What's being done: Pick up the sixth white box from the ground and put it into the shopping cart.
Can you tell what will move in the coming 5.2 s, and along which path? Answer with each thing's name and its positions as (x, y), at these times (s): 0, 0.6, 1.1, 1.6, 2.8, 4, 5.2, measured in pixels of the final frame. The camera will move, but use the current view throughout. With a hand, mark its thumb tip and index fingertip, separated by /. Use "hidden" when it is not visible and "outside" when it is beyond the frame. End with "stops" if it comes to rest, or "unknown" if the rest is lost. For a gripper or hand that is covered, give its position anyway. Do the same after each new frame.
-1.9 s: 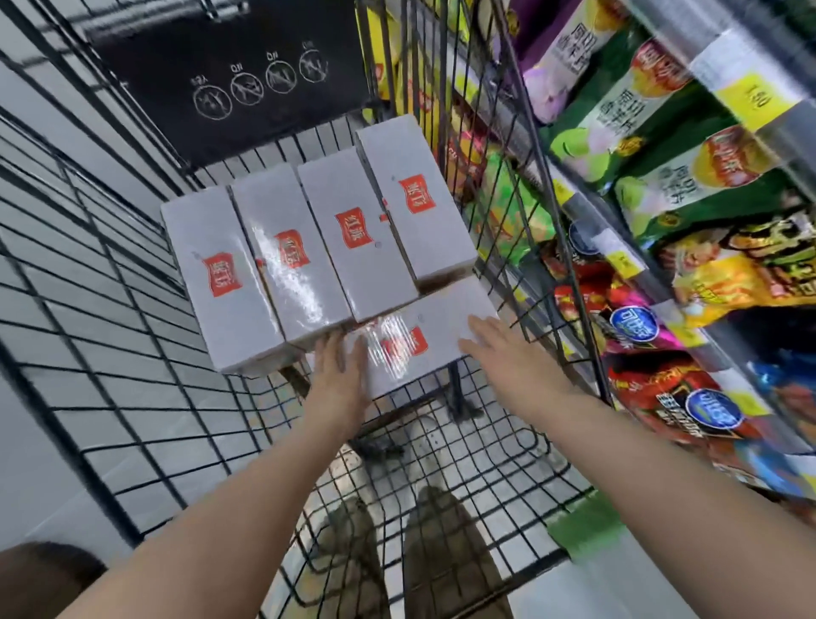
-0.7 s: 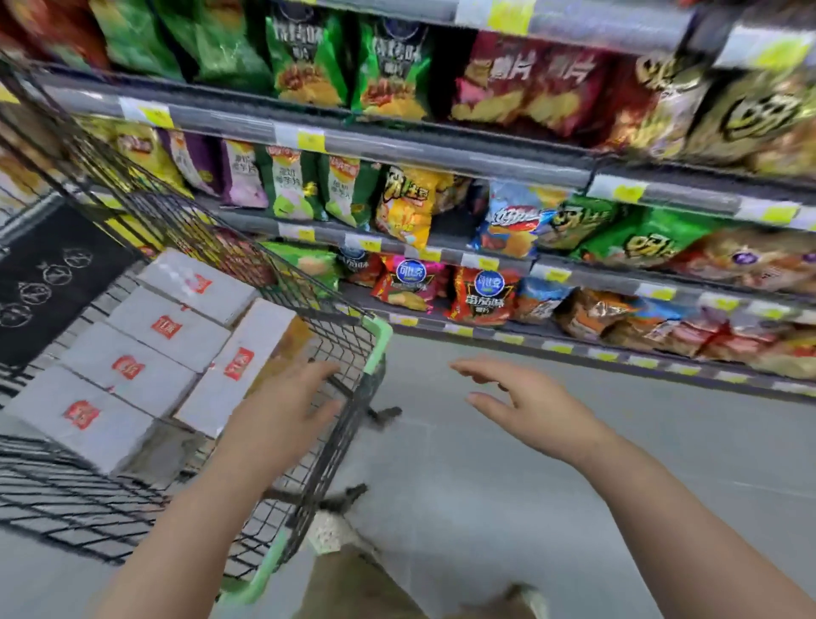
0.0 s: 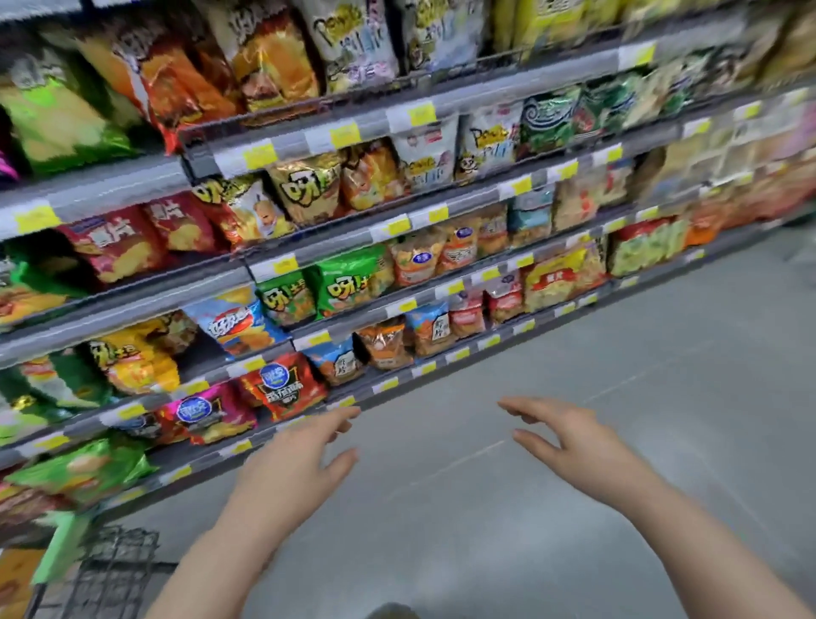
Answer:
left hand: (361, 436)/(365, 388) (481, 268)/(490, 243) (645, 221)/(654, 210) outside outside outside outside
right hand: (506, 427)/(486, 394) (596, 286)/(584, 270) (749, 259)/(745, 247) outside outside outside outside

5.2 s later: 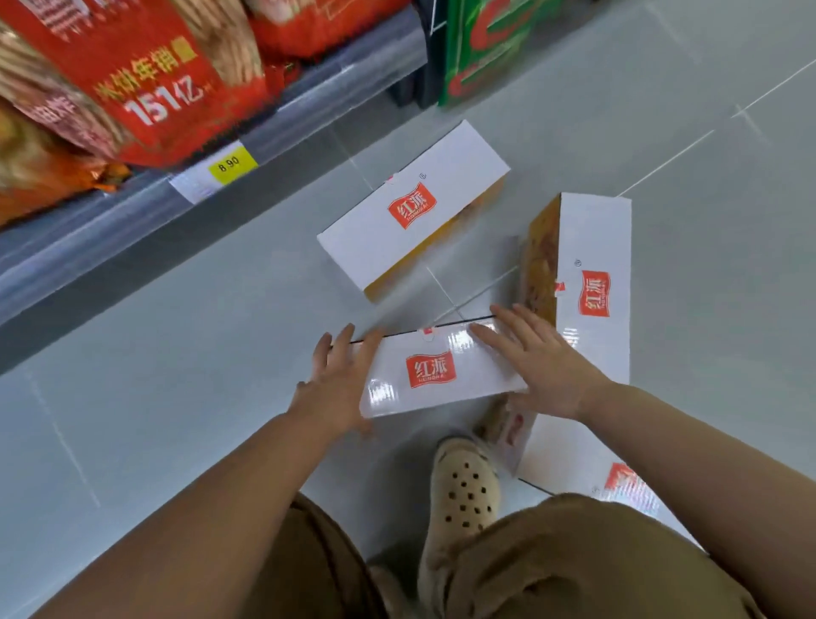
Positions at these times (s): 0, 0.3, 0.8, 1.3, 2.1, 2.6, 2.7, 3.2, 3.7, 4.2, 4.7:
white box with red logo: (432, 369) (430, 367) (430, 366) (417, 479) hidden hidden hidden hidden hidden hidden hidden
left hand: (381, 428)/(378, 325) (377, 408)/(375, 324) (368, 407)/(374, 326) outside/(285, 434) unknown
right hand: (493, 397)/(471, 317) (488, 381)/(463, 306) (488, 379)/(460, 307) (549, 553)/(496, 381) unknown

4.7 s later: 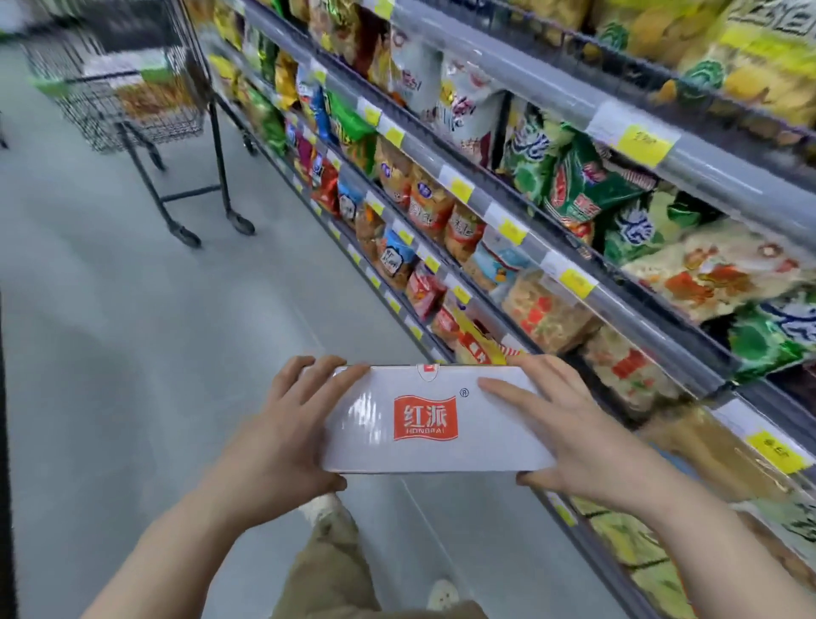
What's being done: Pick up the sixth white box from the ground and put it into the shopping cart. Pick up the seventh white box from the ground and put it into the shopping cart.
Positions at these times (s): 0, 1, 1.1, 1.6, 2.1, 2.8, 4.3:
white box with red logo: (427, 419) (120, 171) (108, 144) (62, 70) outside outside (124, 60)
left hand: (350, 481)/(371, 369) (81, 215)/(60, 136) (72, 187)/(49, 114) (30, 105)/(7, 42) outside (44, 18)/outside (115, 68)/(126, 63)
right hand: (506, 478)/(468, 378) (186, 193)/(147, 150) (170, 165)/(130, 123) (121, 91)/(81, 56) (47, 40)/outside (108, 11)/outside (141, 52)/(144, 54)

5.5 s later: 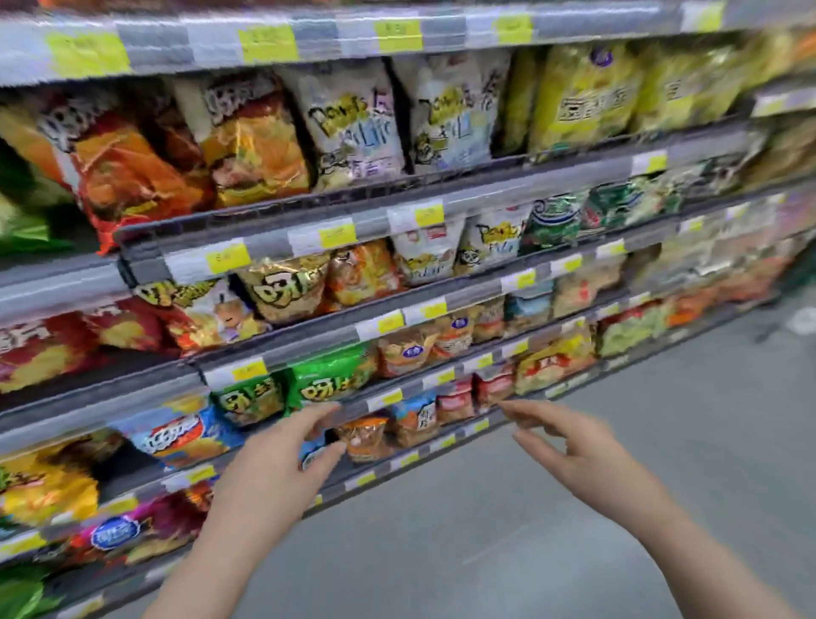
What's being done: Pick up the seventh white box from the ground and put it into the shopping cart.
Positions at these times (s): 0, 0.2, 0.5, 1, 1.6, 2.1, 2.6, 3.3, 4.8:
left hand: (349, 438)/(346, 396) (437, 397)/(438, 358) (524, 340)/(527, 311) (620, 285)/(629, 264) (800, 256)/(792, 241) outside outside outside outside
right hand: (503, 429)/(483, 405) (577, 411)/(558, 383) (641, 367)/(626, 346) (729, 316)/(723, 294) outside outside outside outside outside

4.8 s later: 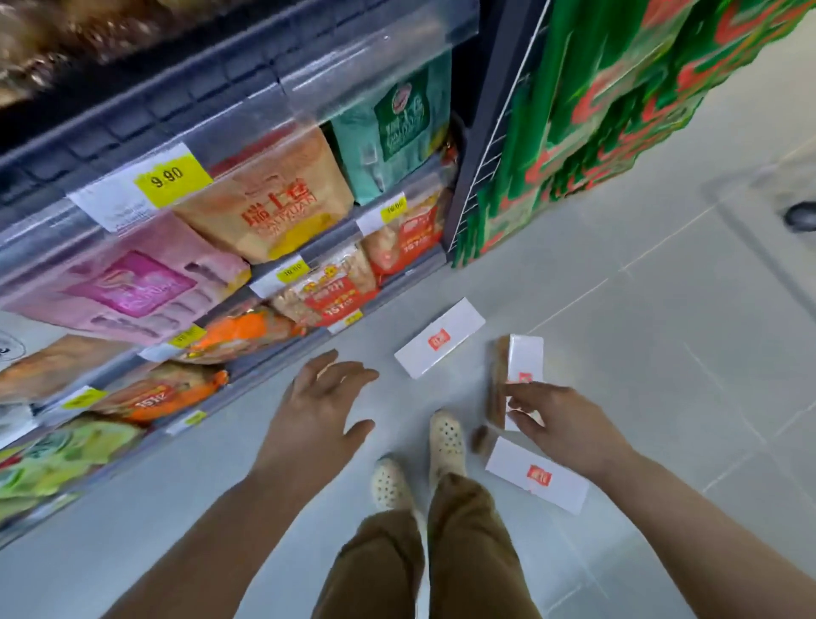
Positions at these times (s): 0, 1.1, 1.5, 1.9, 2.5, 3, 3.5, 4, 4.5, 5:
white box with red logo: (439, 340) (439, 340) (440, 340) (422, 358) (415, 403) (387, 508) outside hidden hidden hidden
left hand: (363, 440)/(369, 387) (432, 373)/(415, 330) (426, 373)/(415, 331) (388, 380)/(399, 335) (369, 428)/(380, 371) (307, 596)/(302, 481) outside unknown
right hand: (509, 401)/(490, 382) (472, 331)/(442, 308) (473, 329)/(445, 307) (454, 369)/(446, 335) (451, 424)/(443, 370) (467, 544)/(438, 453) outside unknown

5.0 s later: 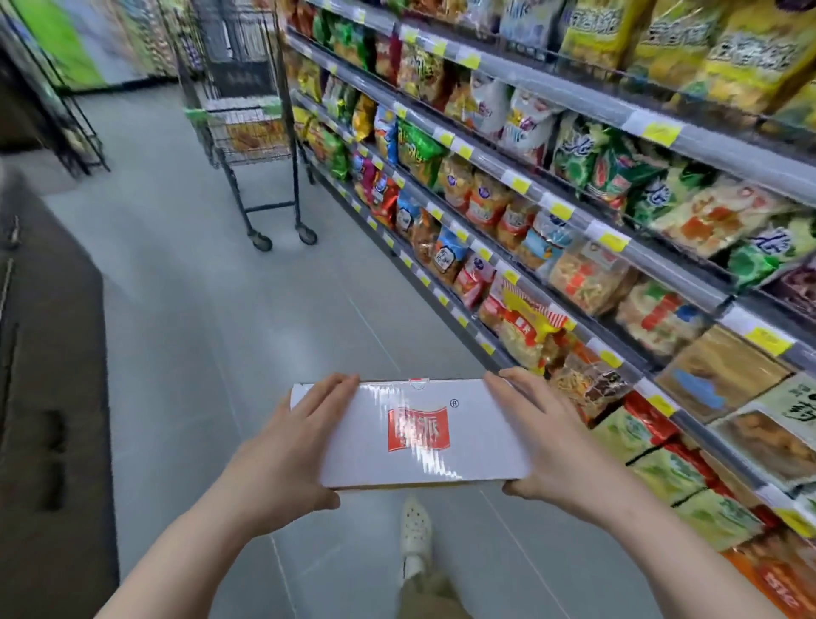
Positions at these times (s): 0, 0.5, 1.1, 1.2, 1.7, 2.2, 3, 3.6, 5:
white box with red logo: (418, 430) (337, 247) (227, 157) (221, 146) (233, 104) (237, 78) (216, 45) (236, 78) (238, 107)
left hand: (341, 481)/(361, 362) (289, 285)/(287, 212) (188, 183)/(194, 126) (182, 169)/(189, 114) (203, 122)/(206, 83) (216, 93)/(213, 61) (198, 58)/(197, 32) (224, 85)/(222, 71) (228, 116)/(234, 110)
right hand: (488, 475)/(476, 362) (391, 269)/(371, 203) (266, 182)/(262, 137) (258, 172)/(256, 128) (262, 121)/(258, 87) (263, 92)/(257, 64) (238, 56)/(232, 32) (256, 83)/(251, 69) (248, 101)/(252, 95)

